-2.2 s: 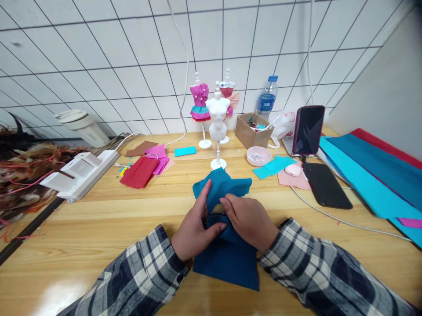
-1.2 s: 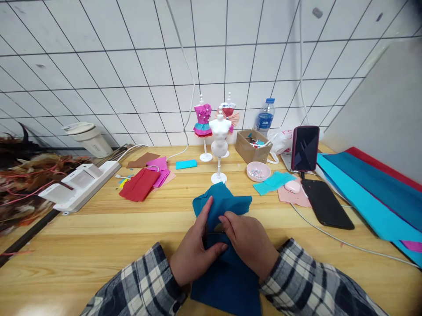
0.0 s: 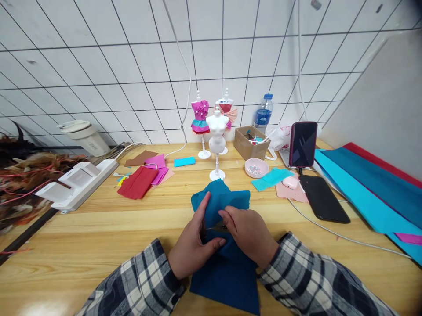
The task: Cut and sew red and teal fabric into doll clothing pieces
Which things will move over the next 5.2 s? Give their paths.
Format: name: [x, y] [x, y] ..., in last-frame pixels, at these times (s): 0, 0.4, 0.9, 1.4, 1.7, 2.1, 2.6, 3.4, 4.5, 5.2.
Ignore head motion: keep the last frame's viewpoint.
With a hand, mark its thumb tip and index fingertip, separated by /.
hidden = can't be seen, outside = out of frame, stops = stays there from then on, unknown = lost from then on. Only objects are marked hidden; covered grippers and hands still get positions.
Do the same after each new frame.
large teal fabric piece: [220, 199] [220, 200] [218, 205] [235, 203] [237, 206] [206, 233] [211, 228] [207, 208] [189, 199] [191, 200]
small teal fabric rectangle: [226, 275] [226, 277] [230, 277] [230, 267] [214, 260] [150, 185] [142, 192] stops
small black thread snips: [218, 227] [218, 229] [244, 202] [247, 201] [247, 202] [222, 222] [237, 204] [239, 197] [222, 221] [222, 226]
left hand: [224, 240]/[207, 195] [225, 241]/[209, 195] [222, 262]/[227, 213] [224, 265]/[227, 217] [206, 272]/[217, 240] [146, 190]/[147, 183] [185, 205]/[186, 187] [212, 264]/[234, 284] [197, 212]/[190, 188] [200, 217]/[191, 190]
right hand: [221, 212]/[227, 223] [220, 214]/[224, 225] [232, 209]/[233, 194] [240, 205]/[239, 198] [243, 219]/[242, 193] [219, 243]/[213, 216] [232, 223]/[235, 202] [229, 211]/[231, 199] [221, 212]/[220, 232] [220, 217]/[220, 237]

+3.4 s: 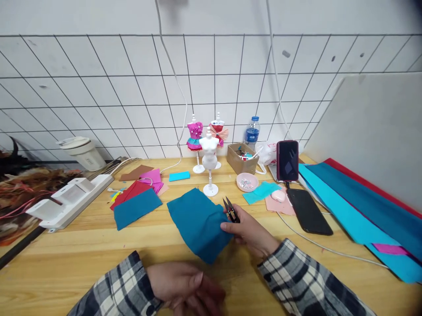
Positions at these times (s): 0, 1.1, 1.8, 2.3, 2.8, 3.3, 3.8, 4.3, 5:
large teal fabric piece: [200, 224] [183, 215] [185, 216] [187, 217] [187, 217] [187, 217] [187, 218] [185, 217] [188, 221]
small black thread snips: [231, 212] [215, 237] [214, 242] [213, 243] [210, 240] [210, 238] [209, 240] [210, 243] [208, 240]
left hand: [203, 280]/[226, 303] [191, 228]/[184, 204] [193, 233]/[186, 206] [198, 235]/[189, 206] [199, 236]/[191, 208] [199, 235]/[190, 208] [197, 234]/[191, 208] [199, 236]/[192, 210] [203, 243]/[197, 215]
right hand: [221, 227]/[224, 214] [213, 228]/[213, 248] [212, 232]/[213, 254] [211, 236]/[212, 256] [209, 235]/[213, 253] stops

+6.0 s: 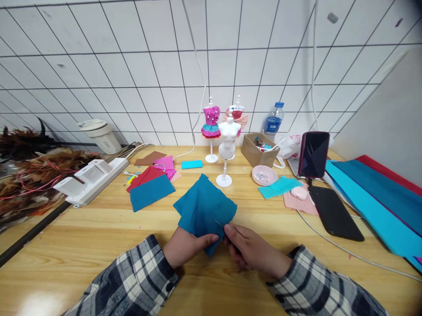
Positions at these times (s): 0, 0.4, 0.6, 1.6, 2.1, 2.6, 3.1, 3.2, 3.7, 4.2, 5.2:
large teal fabric piece: [204, 209] [204, 208] [204, 208] [204, 210] [204, 212] [202, 210] [206, 212] [207, 213] [208, 214] [205, 213] [209, 216]
small black thread snips: [223, 228] [223, 229] [223, 229] [225, 229] [223, 231] [229, 241] [224, 234] [223, 233] [222, 232] [225, 236] [223, 232]
left hand: [219, 234]/[214, 212] [217, 232]/[212, 210] [218, 231]/[213, 208] [221, 235]/[215, 210] [223, 239]/[220, 217] [221, 239]/[216, 222] [223, 243]/[217, 211] [225, 244]/[219, 214] [226, 249]/[223, 223] [224, 246]/[219, 228] [226, 251]/[227, 227]

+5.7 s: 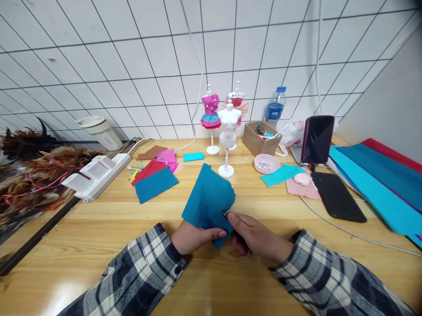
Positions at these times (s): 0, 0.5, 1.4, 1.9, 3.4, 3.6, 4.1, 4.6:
left hand: [228, 231]/[225, 215] [228, 233]/[223, 224] [224, 228]/[220, 213] [224, 228]/[223, 218] [219, 213]/[217, 202] [219, 215]/[217, 207] [211, 203]/[213, 199] [215, 215]/[215, 209]

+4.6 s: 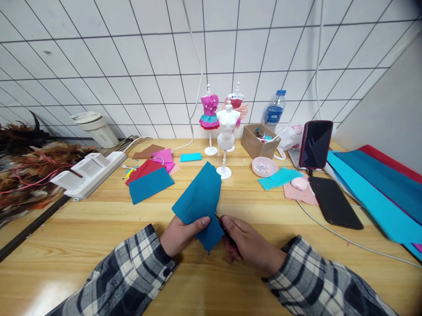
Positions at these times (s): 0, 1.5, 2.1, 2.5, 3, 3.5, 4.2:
small black thread snips: [223, 226] [220, 217] stops
left hand: [209, 218]/[211, 212] [213, 221]/[217, 207] [208, 211]/[207, 198] [212, 216]/[207, 199] [212, 214]/[205, 197] [214, 221]/[211, 206] [209, 212]/[204, 196]

